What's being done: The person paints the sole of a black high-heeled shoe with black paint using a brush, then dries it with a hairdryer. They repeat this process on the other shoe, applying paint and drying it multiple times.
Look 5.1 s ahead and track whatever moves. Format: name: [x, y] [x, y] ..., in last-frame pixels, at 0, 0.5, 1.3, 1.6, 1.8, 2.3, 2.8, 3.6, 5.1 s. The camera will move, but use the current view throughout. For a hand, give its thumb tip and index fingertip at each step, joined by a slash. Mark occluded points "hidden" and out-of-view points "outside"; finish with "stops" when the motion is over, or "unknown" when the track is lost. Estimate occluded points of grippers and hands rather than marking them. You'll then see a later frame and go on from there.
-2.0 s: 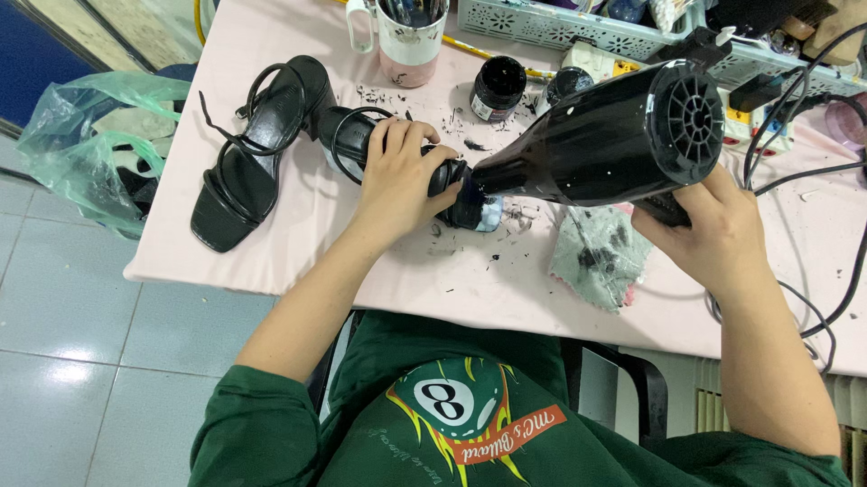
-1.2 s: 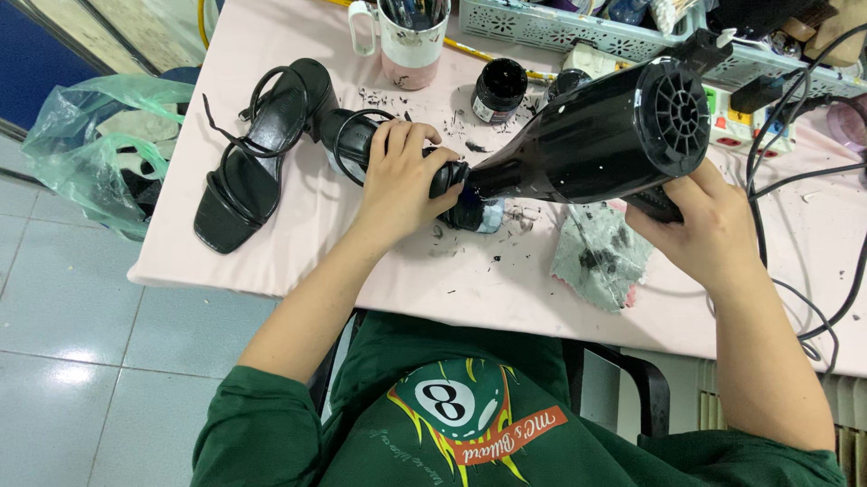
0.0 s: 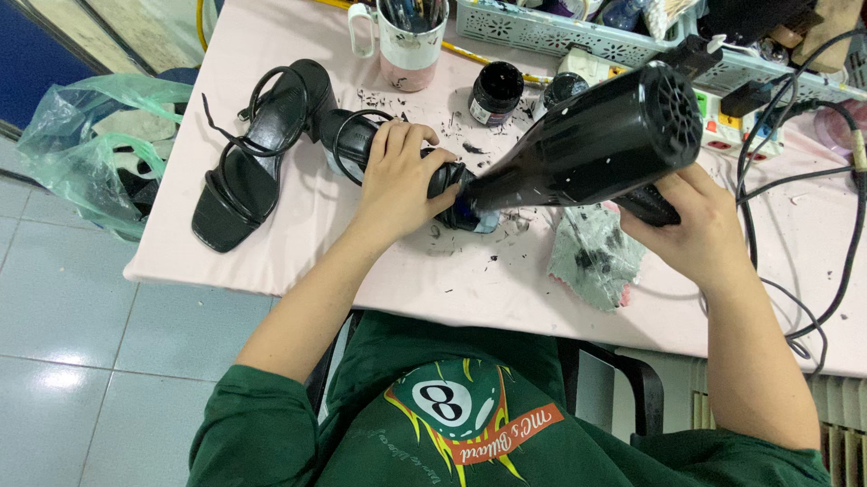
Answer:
black hairdryer: [603, 141] [678, 107] [705, 155] stops
thin paintbrush: hidden [567, 215] [567, 215] [570, 218] [620, 216] [640, 197] [645, 178] [528, 215] [562, 202]
left hand: [454, 191]/[450, 164] [456, 190]/[447, 154] [450, 197]/[425, 143] [461, 191]/[435, 136] [462, 181]/[435, 129] [468, 168]/[430, 124] stops
right hand: [624, 214]/[635, 170] [669, 182]/[704, 164] [609, 240]/[624, 231] [587, 251]/[602, 244] [612, 234]/[621, 226] [645, 216]/[646, 175] [630, 168]/[630, 169] [513, 196]/[529, 191] [561, 184]/[572, 195]

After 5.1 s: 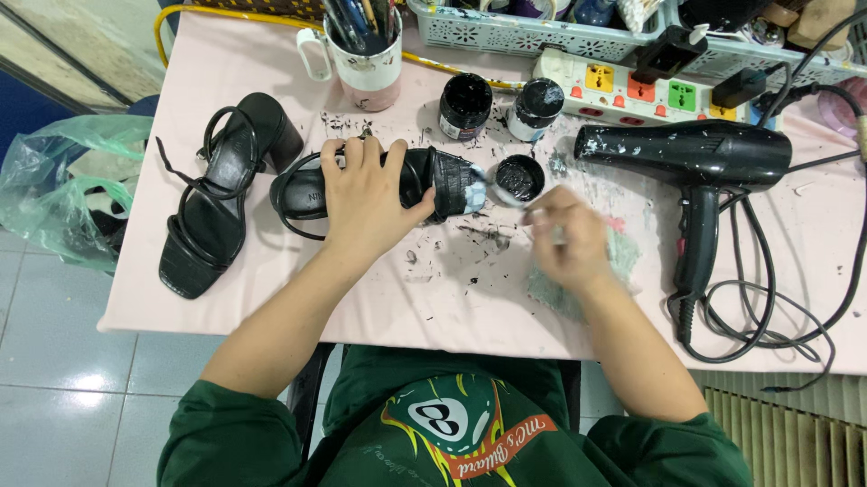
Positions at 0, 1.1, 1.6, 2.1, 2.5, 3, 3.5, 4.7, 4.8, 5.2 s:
thin paintbrush: [542, 219] [518, 241] [521, 252] [507, 245] [543, 239] [530, 242] [534, 252] [528, 229] [527, 230] [536, 233]
right hand: [535, 206]/[546, 217] [501, 221]/[514, 228] [501, 225]/[513, 237] [493, 233]/[509, 238] [516, 214]/[527, 232] [515, 219]/[526, 235] [510, 222]/[526, 237] [510, 213]/[525, 215] stops

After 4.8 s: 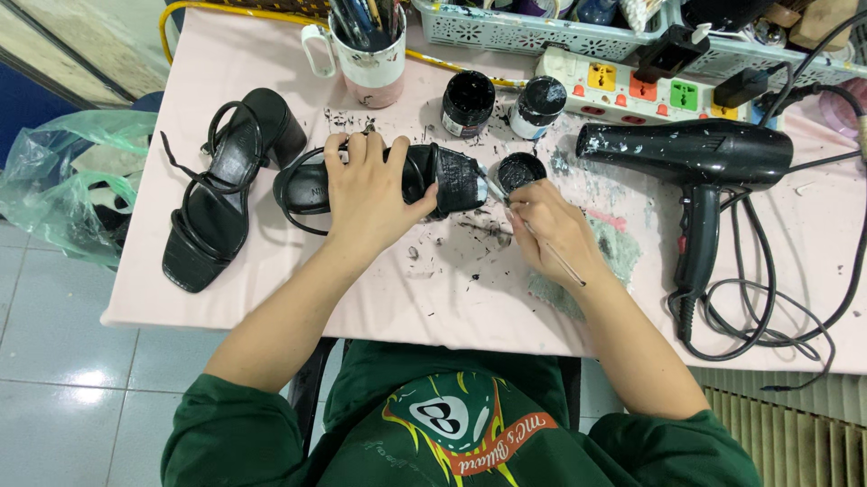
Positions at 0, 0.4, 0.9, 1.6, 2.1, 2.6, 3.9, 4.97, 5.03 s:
thin paintbrush: [530, 226] [539, 229] [552, 205] [583, 163] [551, 222] [537, 233] [588, 177] [542, 223] [538, 222]
right hand: [511, 215]/[523, 214] [511, 209]/[528, 216] [521, 186]/[533, 191] [553, 154]/[559, 163] [511, 203]/[534, 206] [504, 211]/[524, 213] [570, 170]/[580, 172] [521, 204]/[539, 212] [522, 203]/[539, 211]

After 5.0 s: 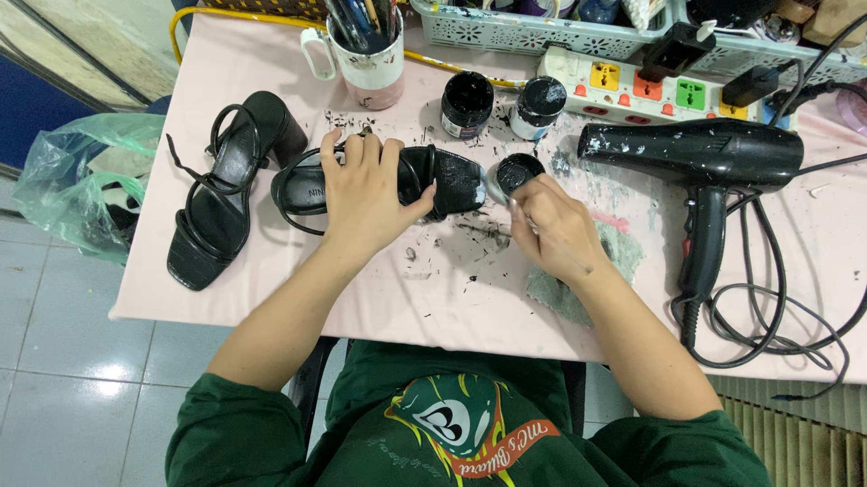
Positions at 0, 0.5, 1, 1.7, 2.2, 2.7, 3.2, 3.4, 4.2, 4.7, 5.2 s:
thin paintbrush: [531, 223] [528, 220] [543, 225] [560, 223] [553, 217] [540, 230] [539, 230] [538, 232] [552, 239] [546, 234] [585, 200]
right hand: [515, 204]/[532, 212] [506, 199]/[521, 204] [523, 204]/[538, 211] [532, 200]/[545, 209] [528, 205]/[540, 212] [518, 207]/[536, 214] [523, 213]/[539, 220] [523, 214]/[540, 219] [525, 211]/[543, 221] [521, 211]/[539, 220] [575, 194]/[583, 191]

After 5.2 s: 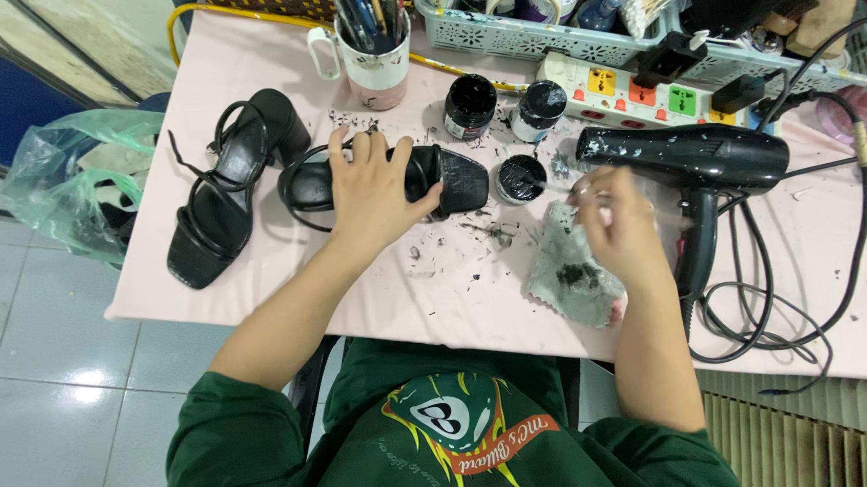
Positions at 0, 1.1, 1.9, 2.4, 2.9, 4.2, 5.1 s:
black hairdryer: [695, 158] [758, 127] [598, 151] [608, 154] [601, 157] [633, 153] [636, 147]
thin paintbrush: [603, 199] [543, 239] stops
right hand: [581, 195]/[589, 192] [723, 222]/[765, 187] [623, 213]/[645, 183] [629, 216]/[648, 176] [627, 218]/[646, 179] [639, 214]/[663, 186] [635, 208]/[660, 187]

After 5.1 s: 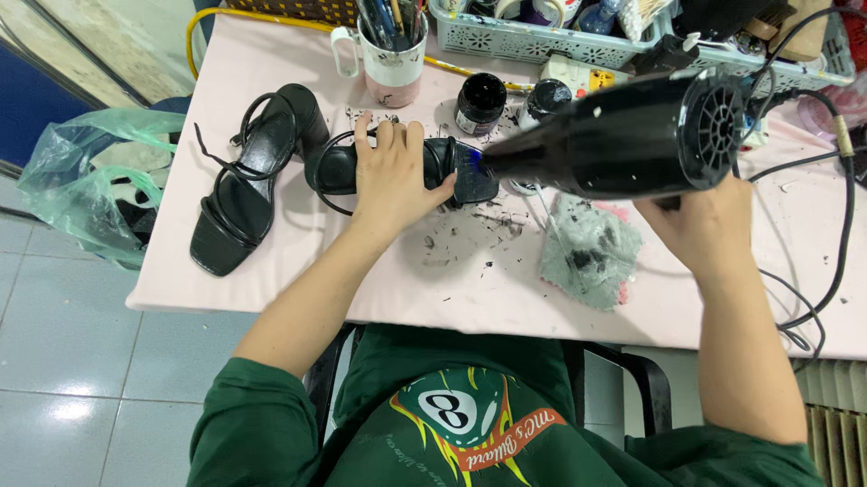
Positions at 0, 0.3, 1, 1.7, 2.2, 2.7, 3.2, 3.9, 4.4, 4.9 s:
black hairdryer: [634, 138] [639, 157] [742, 129] [697, 159] stops
black strappy high-heeled sandal: [401, 168] [406, 169] [406, 178] [399, 211] [425, 214] [420, 186] [438, 143] [442, 154] [442, 156] [448, 161]
thin paintbrush: [547, 211] [547, 211] [547, 211] [547, 211] [556, 224] [581, 194] [676, 207] [636, 258] [639, 247] [645, 266]
left hand: [452, 179]/[414, 139] [453, 181]/[414, 140] [448, 224]/[422, 140] [411, 223]/[413, 186] [413, 199]/[404, 220] [403, 167]/[396, 187] [424, 142]/[418, 134] [419, 149]/[418, 140] [421, 150]/[419, 143] [422, 158]/[423, 149]
right hand: [638, 190]/[661, 169] [644, 203]/[666, 177] [717, 199]/[741, 188] [676, 218]/[702, 202] [564, 234]/[575, 219] [580, 218]/[590, 208] [666, 207]/[658, 192] [639, 247]/[656, 244] [654, 240]/[655, 244] [638, 247]/[649, 257]

